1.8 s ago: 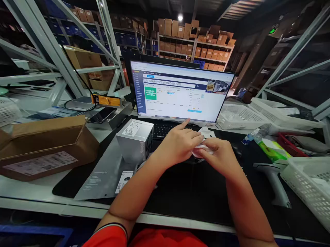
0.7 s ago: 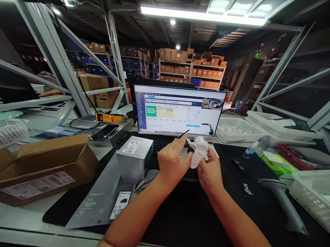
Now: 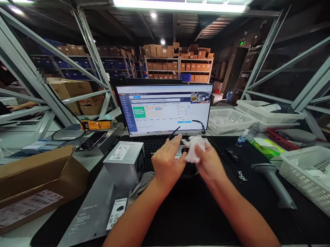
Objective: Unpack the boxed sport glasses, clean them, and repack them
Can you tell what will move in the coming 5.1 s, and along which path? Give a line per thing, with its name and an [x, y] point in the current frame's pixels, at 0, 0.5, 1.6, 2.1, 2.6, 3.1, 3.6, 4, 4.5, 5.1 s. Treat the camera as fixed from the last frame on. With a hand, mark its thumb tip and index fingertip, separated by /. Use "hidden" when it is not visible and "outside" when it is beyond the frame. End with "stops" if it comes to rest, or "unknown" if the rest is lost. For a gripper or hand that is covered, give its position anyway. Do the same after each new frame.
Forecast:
sport glasses with black arms: [190, 143] [193, 145] [192, 147] [182, 149] [187, 165] [189, 172] [184, 163] [196, 145] [195, 150] [199, 142]
white cleaning wipe: [194, 149] [200, 148] [203, 148] [233, 139] [203, 170] [202, 178] [191, 165] [203, 147] [202, 153] [197, 152]
left hand: [183, 147]/[184, 135] [184, 148]/[187, 136] [178, 149]/[184, 136] [165, 150]/[175, 135] [177, 162]/[191, 149] [180, 165]/[189, 154] [182, 155]/[192, 147] [188, 160]/[187, 140] [185, 159]/[194, 145] [189, 152]/[191, 150]
right hand: [195, 144]/[193, 140] [200, 142]/[198, 138] [204, 139]/[201, 142] [235, 135]/[234, 130] [201, 177]/[194, 166] [207, 190]/[205, 189] [187, 165]/[198, 172] [198, 147]/[198, 148] [196, 151]/[199, 158] [190, 153]/[192, 150]

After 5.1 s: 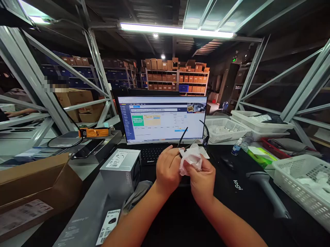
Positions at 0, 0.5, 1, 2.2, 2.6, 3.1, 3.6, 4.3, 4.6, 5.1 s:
sport glasses with black arms: [193, 150] [192, 152] [191, 151] [166, 134] [180, 143] [216, 146] [217, 144] [208, 147] [201, 154] [193, 162]
white protective paper strip: [182, 185] [182, 185] [182, 185] [182, 185] [182, 185] hidden hidden [160, 190] [162, 190] [158, 204]
left hand: [183, 159]/[186, 157] [187, 160]/[189, 158] [190, 159]/[189, 157] [166, 148]/[162, 147] [176, 153]/[179, 148] [197, 187]/[197, 186] [206, 197]/[207, 193] [147, 206]/[156, 202] [158, 205]/[157, 208] [155, 196]/[158, 191]
right hand: [184, 160]/[187, 157] [189, 156]/[192, 151] [195, 152]/[194, 147] [219, 165]/[225, 150] [197, 166]/[193, 158] [231, 156]/[230, 159] [232, 156]/[233, 160] [217, 163]/[218, 165] [210, 165]/[211, 167] [204, 172]/[203, 175]

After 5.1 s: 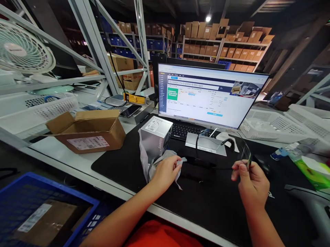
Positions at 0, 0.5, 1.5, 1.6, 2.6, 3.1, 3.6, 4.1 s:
sport glasses with black arms: [227, 150] [209, 160] [221, 174] [220, 174] [211, 169] [206, 169] [204, 182] [199, 183]
white protective paper strip: [179, 172] [181, 173] [178, 171] [179, 173] [173, 187] [190, 168] [190, 164] [189, 171]
left hand: [179, 165]/[182, 162] [179, 167]/[177, 170] [180, 165]/[184, 167] [180, 167]/[185, 168] [181, 167]/[184, 175] [183, 171]/[185, 170] [178, 166]/[181, 169] [175, 167]/[179, 166]
right hand: [240, 164]/[235, 166] [231, 172]/[227, 170] [236, 166]/[230, 166] [235, 166]/[229, 166] [230, 168]/[224, 171] [233, 168]/[224, 172] [235, 178]/[227, 180] [230, 179]/[224, 181]

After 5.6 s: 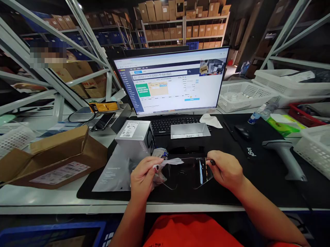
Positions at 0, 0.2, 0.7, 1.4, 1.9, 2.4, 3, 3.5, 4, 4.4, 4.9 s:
sport glasses with black arms: [186, 173] [185, 173] [183, 169] [185, 171] [191, 171] [191, 165] [202, 139] [219, 124] [234, 156] [227, 171] [203, 177]
white protective paper strip: [172, 163] [171, 164] [173, 157] [170, 158] [194, 165] [194, 165] [204, 143] [219, 127] [230, 163] [222, 174] [205, 175]
gray drawstring pouch: [159, 158] [159, 158] [159, 158] [159, 158] [159, 158] [159, 158] [155, 173] [186, 139] [185, 143] stops
left hand: [155, 165]/[162, 163] [156, 167]/[164, 166] [164, 161]/[161, 151] [160, 160]/[162, 158] [170, 168]/[170, 168] [177, 175]/[171, 168] [160, 159]/[164, 153] [183, 148]/[186, 147] [185, 157]/[188, 153] [189, 156]/[190, 155] [189, 157]/[190, 158]
right hand: [209, 161]/[205, 162] [211, 160]/[206, 162] [205, 163]/[200, 163] [210, 161]/[206, 163] [209, 154]/[205, 151] [209, 153]/[208, 149] [218, 139]/[218, 136] [236, 130]/[236, 130] [259, 176]/[256, 173] [239, 192]/[234, 184] [219, 194]/[210, 188]

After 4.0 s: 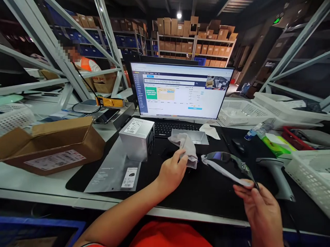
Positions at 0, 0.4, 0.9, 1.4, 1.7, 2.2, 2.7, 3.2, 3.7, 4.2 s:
sport glasses with black arms: [229, 166] [221, 180] [197, 183] [201, 179] [198, 173] [199, 169] [190, 170] [192, 178] [195, 174] [194, 167]
white protective paper strip: [225, 173] [216, 183] [199, 181] [202, 179] [199, 173] [199, 175] [194, 167] [192, 176] [194, 174] [195, 170]
gray drawstring pouch: [185, 148] [186, 147] [184, 145] [184, 146] [179, 145] [179, 146] [179, 147] [181, 146] [187, 154] [188, 154]
left hand: [183, 161]/[187, 157] [187, 160]/[188, 160] [187, 161]/[187, 162] [191, 163]/[190, 168] [187, 164]/[187, 169] [184, 164]/[183, 168] [178, 154]/[175, 157] [192, 165]/[192, 168] [196, 160]/[201, 161] [177, 173]/[172, 167]
right hand: [251, 187]/[248, 185] [231, 202]/[227, 194] [212, 203]/[203, 195] [210, 193]/[207, 187] [210, 186]/[204, 178] [205, 182]/[201, 176] [204, 182]/[197, 174] [203, 185]/[195, 176] [202, 181]/[198, 175] [201, 177]/[199, 173]

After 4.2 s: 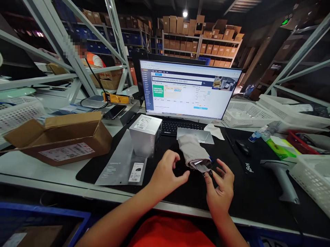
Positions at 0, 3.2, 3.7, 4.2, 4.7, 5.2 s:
gray drawstring pouch: [193, 152] [204, 186] [190, 183] [246, 160] [180, 168] [173, 175]
left hand: [184, 169]/[180, 163] [198, 199]/[196, 195] [191, 197]/[191, 187] [177, 176]/[183, 178] [173, 192]/[178, 176] [169, 200]/[171, 188]

